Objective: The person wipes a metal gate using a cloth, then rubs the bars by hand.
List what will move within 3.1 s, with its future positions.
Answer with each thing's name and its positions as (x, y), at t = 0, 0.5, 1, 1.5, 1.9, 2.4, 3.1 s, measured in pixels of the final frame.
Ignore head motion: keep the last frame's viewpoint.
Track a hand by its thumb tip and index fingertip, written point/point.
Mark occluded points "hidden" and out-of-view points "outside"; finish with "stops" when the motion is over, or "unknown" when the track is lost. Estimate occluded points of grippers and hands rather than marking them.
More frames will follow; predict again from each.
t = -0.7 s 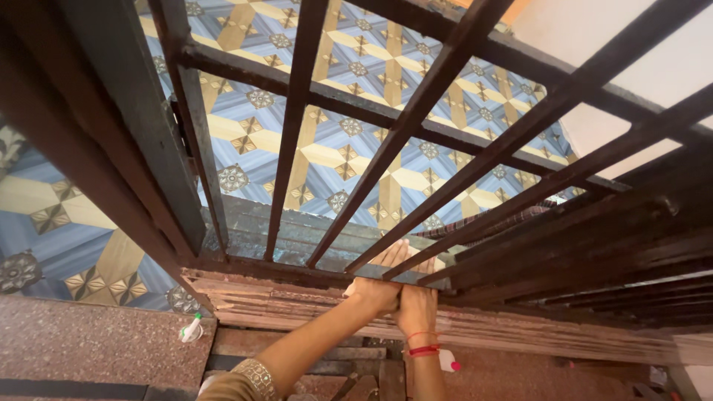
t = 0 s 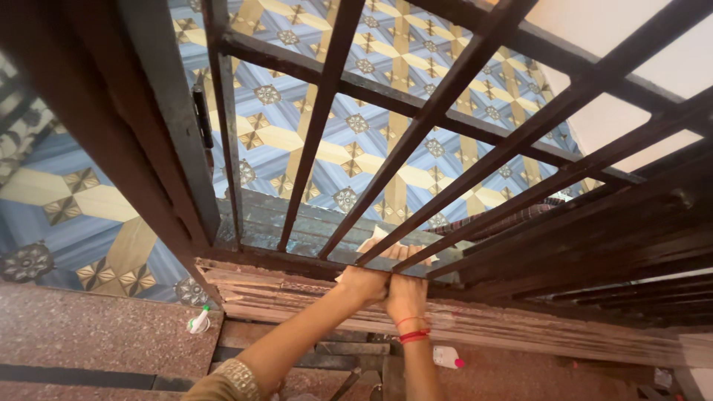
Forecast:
beige cleaning cloth: (384, 252) (336, 241) (284, 234) (270, 276) (247, 268) (273, 287) (235, 137)
left hand: (390, 278)/(398, 253) (341, 269)/(345, 239) (288, 271)/(288, 228) (271, 295)/(267, 254) (238, 339)/(241, 317) (233, 370)/(242, 353) (183, 282)/(192, 267)
right hand: (393, 282)/(402, 248) (339, 272)/(349, 234) (293, 276)/(295, 234) (281, 299)/(284, 255) (262, 269)/(264, 251) (296, 289)/(290, 272) (237, 156)/(241, 129)

